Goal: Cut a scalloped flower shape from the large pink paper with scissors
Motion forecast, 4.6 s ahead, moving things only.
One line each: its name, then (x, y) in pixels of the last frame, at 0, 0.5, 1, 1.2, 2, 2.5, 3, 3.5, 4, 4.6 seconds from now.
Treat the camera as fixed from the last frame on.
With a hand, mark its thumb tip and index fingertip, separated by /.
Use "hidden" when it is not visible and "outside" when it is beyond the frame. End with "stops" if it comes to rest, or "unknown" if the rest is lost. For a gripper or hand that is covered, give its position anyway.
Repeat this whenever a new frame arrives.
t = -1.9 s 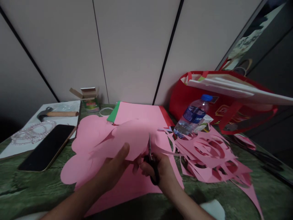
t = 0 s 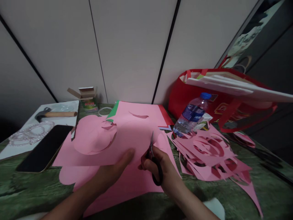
left hand: (131, 149)/(127, 152) (131, 148)/(127, 154) (134, 146)/(128, 151) (132, 146)/(127, 150) (128, 145)/(124, 150) (133, 150)/(129, 160) (135, 153)/(131, 163) (135, 151)/(130, 161) stops

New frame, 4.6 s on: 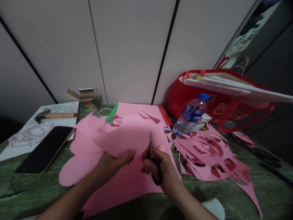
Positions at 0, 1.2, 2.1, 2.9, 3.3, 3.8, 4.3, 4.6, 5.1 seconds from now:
black-handled scissors: (152, 159) (150, 161) (149, 162) (150, 162) (150, 161) (149, 161) (146, 165) stops
pink paper piece with rounded cut edge: (127, 137) (125, 138) (124, 138) (123, 138) (123, 138) (122, 136) (120, 139) (120, 141) (122, 142)
left hand: (134, 150)/(130, 160) (132, 148)/(132, 152) (132, 150)/(125, 161) (131, 149)/(124, 157) (130, 147)/(128, 148) (128, 146)/(125, 149) (131, 148)/(128, 151) (134, 150)/(131, 155) (135, 153)/(131, 161)
right hand: (141, 161)/(144, 160) (140, 164)/(143, 166) (137, 167)/(141, 163) (138, 165)/(143, 165) (139, 165)/(144, 166) (138, 166)/(144, 167) (134, 170)/(140, 170) (132, 173)/(138, 167) (133, 179)/(139, 167)

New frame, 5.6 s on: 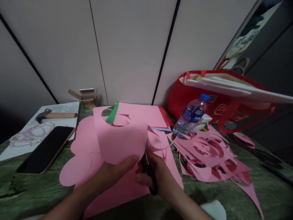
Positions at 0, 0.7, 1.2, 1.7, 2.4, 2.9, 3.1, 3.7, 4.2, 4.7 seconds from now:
left hand: (136, 154)/(133, 164) (135, 155)/(132, 162) (134, 154)/(130, 165) (133, 154)/(128, 165) (130, 153)/(126, 163) (134, 149)/(129, 154) (134, 152)/(132, 151) (135, 154)/(133, 145) (134, 154)/(133, 151) (133, 151)/(133, 146)

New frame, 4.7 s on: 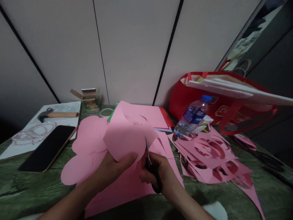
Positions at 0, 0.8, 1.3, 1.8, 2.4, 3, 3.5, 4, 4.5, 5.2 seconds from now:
black-handled scissors: (150, 164) (147, 167) (149, 166) (150, 165) (150, 165) (150, 164) (150, 165) (147, 166) (144, 168) (145, 166)
left hand: (135, 151)/(135, 146) (137, 149)/(136, 148) (138, 152)/(135, 149) (140, 152)/(138, 149) (138, 152)/(135, 150) (135, 150)/(133, 145) (133, 149)/(133, 148) (132, 145)/(130, 148) (133, 146)/(130, 148) (133, 150)/(131, 155)
right hand: (133, 176)/(143, 169) (130, 177)/(141, 172) (134, 181)/(142, 167) (133, 181)/(144, 170) (135, 179)/(143, 168) (134, 178)/(142, 168) (135, 173)/(141, 169) (136, 174)/(140, 174) (132, 176)/(136, 175) (141, 169)/(136, 172)

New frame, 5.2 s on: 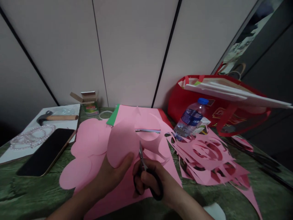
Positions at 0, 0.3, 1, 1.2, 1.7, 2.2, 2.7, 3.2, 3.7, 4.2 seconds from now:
black-handled scissors: (144, 169) (147, 164) stops
pink paper piece with rounded cut edge: (124, 142) (127, 144) (129, 146) (130, 146) (129, 146) (128, 145) (128, 143) stops
left hand: (133, 153)/(130, 157) (135, 155)/(136, 155) (139, 157)/(140, 157) (139, 157)/(141, 159) (140, 158)/(140, 160) (138, 156)/(135, 151) (138, 157)/(136, 151) (136, 156)/(134, 153) (137, 156)/(131, 160) (135, 154)/(129, 157)
right hand: (140, 172)/(135, 175) (136, 174)/(139, 169) (138, 177)/(143, 168) (139, 175)/(145, 169) (138, 176)/(142, 170) (138, 176)/(143, 172) (139, 174)/(143, 172) (139, 175)/(143, 172) (141, 176)/(143, 174) (140, 174)/(144, 175)

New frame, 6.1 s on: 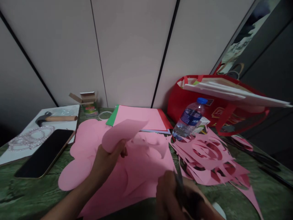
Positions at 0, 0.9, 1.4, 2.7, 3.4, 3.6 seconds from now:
pink paper piece with rounded cut edge: (120, 133) (121, 135) (127, 143) (129, 147) stops
left hand: (124, 141)/(124, 153) (126, 142)/(129, 155) (132, 147)/(130, 168) (135, 154)/(131, 171) (134, 153)/(130, 168) (135, 153)/(129, 169)

